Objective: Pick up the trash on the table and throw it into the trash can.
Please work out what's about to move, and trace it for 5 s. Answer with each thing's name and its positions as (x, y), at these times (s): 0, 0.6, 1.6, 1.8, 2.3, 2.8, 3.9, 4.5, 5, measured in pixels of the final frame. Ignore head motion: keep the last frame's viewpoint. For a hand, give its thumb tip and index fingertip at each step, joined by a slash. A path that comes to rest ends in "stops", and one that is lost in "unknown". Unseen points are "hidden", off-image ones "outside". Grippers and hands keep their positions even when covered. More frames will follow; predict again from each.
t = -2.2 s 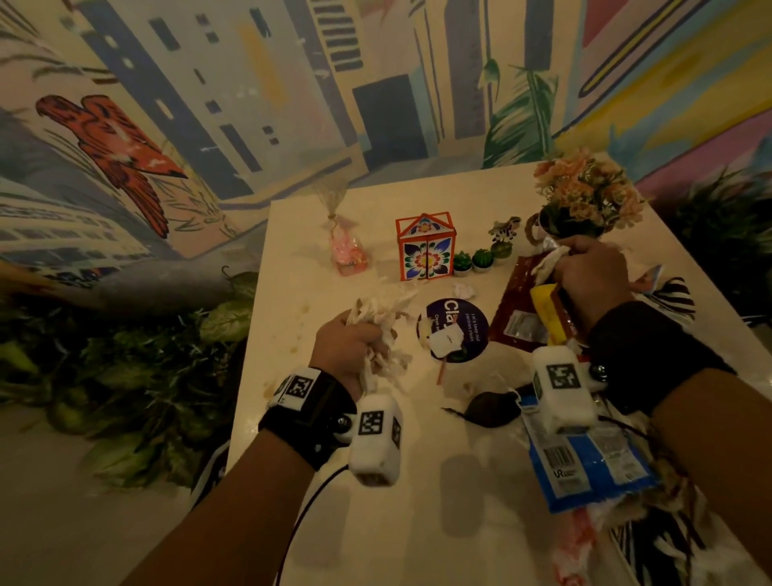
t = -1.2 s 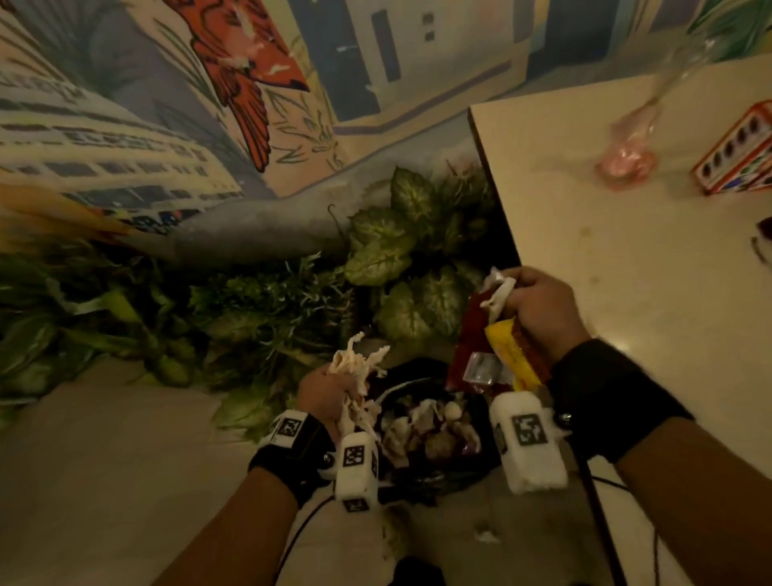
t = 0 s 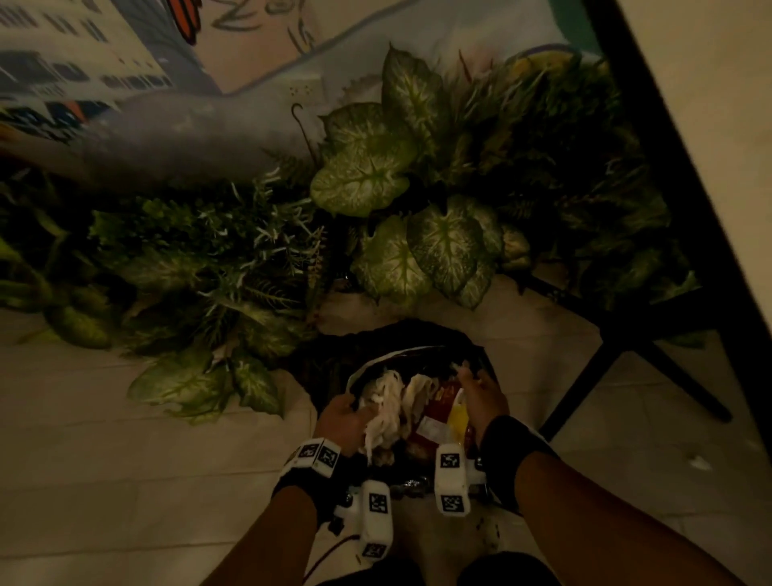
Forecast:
wad of shredded white tissue: (384, 411) (389, 428) stops
dark red and yellow wrappers: (443, 416) (467, 438) stops
left hand: (378, 404)/(356, 397) (342, 424)/(347, 428) outside outside outside outside outside outside outside
right hand: (462, 364)/(478, 368) (505, 433)/(522, 405) unknown

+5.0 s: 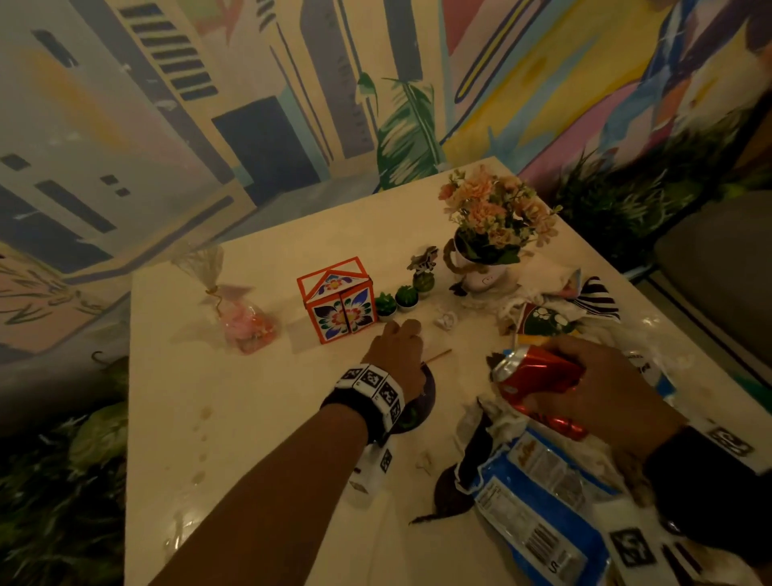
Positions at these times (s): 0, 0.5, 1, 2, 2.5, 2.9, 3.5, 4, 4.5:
red soda can: (540, 384) (600, 462) (569, 491) (574, 492) (672, 431) (434, 487) outside outside outside
blue snack bag: (543, 501) (543, 501) (543, 501) (532, 529) (570, 409) (325, 483) outside outside (208, 581)
dark peel scrap: (451, 493) (451, 493) (448, 491) (440, 487) (363, 507) outside outside hidden hidden
thin orange straw: (437, 356) (459, 365) stops
left hand: (416, 372)/(415, 346) (446, 345)/(469, 311) (509, 475)/(503, 407) (396, 472)/(425, 477) (320, 514)/(336, 502) outside outside outside outside
right hand: (522, 408)/(526, 359) (578, 490)/(589, 437) (556, 513)/(565, 437) (552, 503)/(545, 453) (617, 425)/(637, 360) (386, 481)/(387, 383) outside outside outside/(254, 551)

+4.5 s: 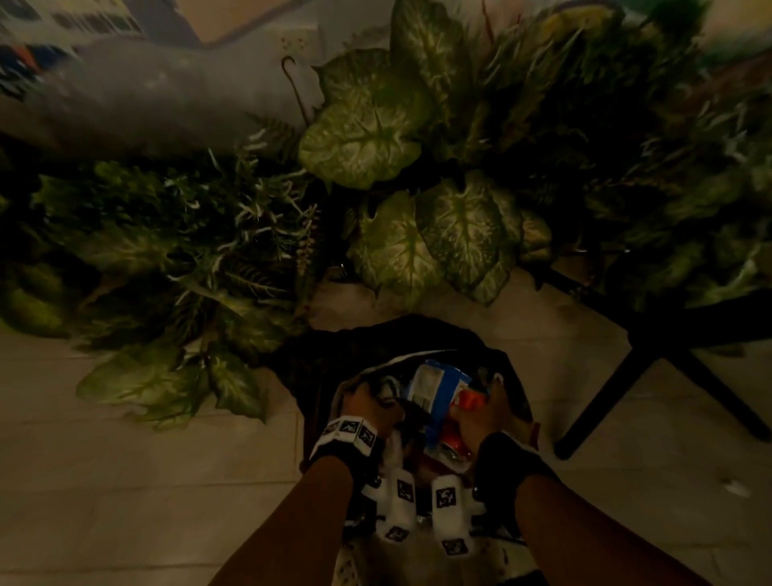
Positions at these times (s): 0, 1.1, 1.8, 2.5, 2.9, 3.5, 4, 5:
left hand: (402, 407)/(373, 384) (474, 291)/(486, 294) unknown

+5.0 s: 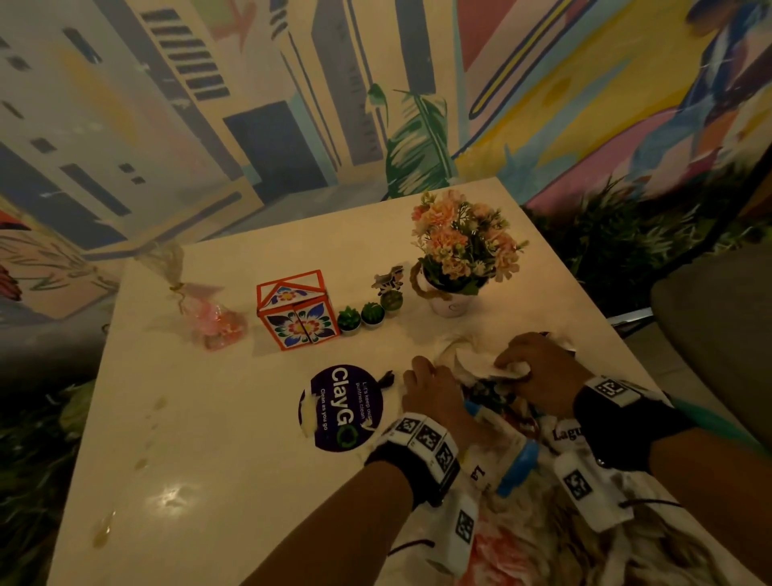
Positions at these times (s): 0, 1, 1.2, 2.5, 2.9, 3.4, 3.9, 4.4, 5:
flattened blue-white carton with barcode: (501, 453) (484, 446) (484, 443) (528, 411) (449, 381) outside outside outside outside
torn white tissue strip: hidden hidden hidden (236, 533) (102, 568) outside outside outside outside
blue and red paper cup: (473, 360) (436, 374) (428, 390) stops
zebra-striped flattened paper cup: hidden (524, 364) (513, 361) (509, 396) stops
blue-white Laguna carton piece: (569, 433) (606, 427) (594, 431) stops
left hand: (502, 440)/(445, 389) (439, 512)/(431, 402) (432, 492)/(428, 416) (238, 498)/(232, 487) (120, 540)/(104, 543) outside outside outside outside/(122, 582)
right hand: (501, 386)/(496, 365) (480, 455)/(462, 372) (482, 442)/(462, 359) (497, 385)/(505, 324) (428, 345)/(425, 305) (22, 501)/(14, 449) outside outside/(144, 568) outside/(164, 571)

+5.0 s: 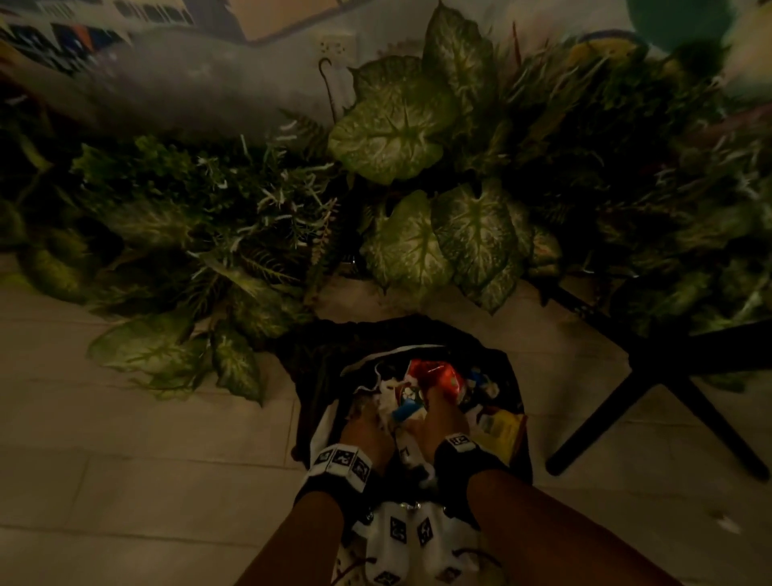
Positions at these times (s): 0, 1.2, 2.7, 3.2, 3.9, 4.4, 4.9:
flattened blue-white carton with barcode: (409, 413) (434, 442) stops

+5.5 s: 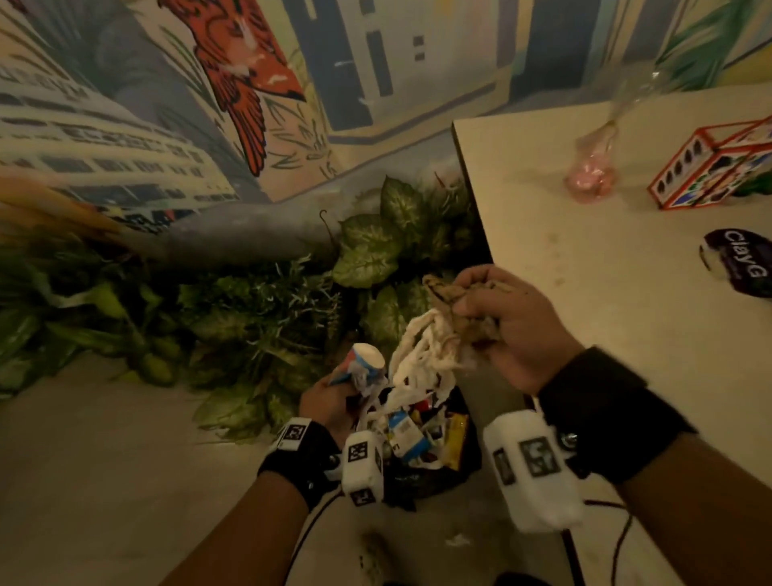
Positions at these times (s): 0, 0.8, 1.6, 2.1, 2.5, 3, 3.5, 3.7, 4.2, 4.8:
blue and red paper cup: (364, 365) (379, 402) hidden hidden hidden hidden hidden hidden hidden hidden
crumpled brown paper with tissue strips: (444, 326) (410, 422) (419, 424) (419, 424) hidden hidden hidden hidden hidden hidden
left hand: (357, 388)/(361, 371) (376, 417)/(375, 410) (356, 414)/(358, 410) (435, 338)/(444, 334) (715, 353)/(733, 351) outside outside outside outside outside
right hand: (456, 310)/(460, 289) (414, 425)/(419, 407) (389, 447)/(394, 438) (652, 499)/(634, 478) outside outside outside outside outside outside

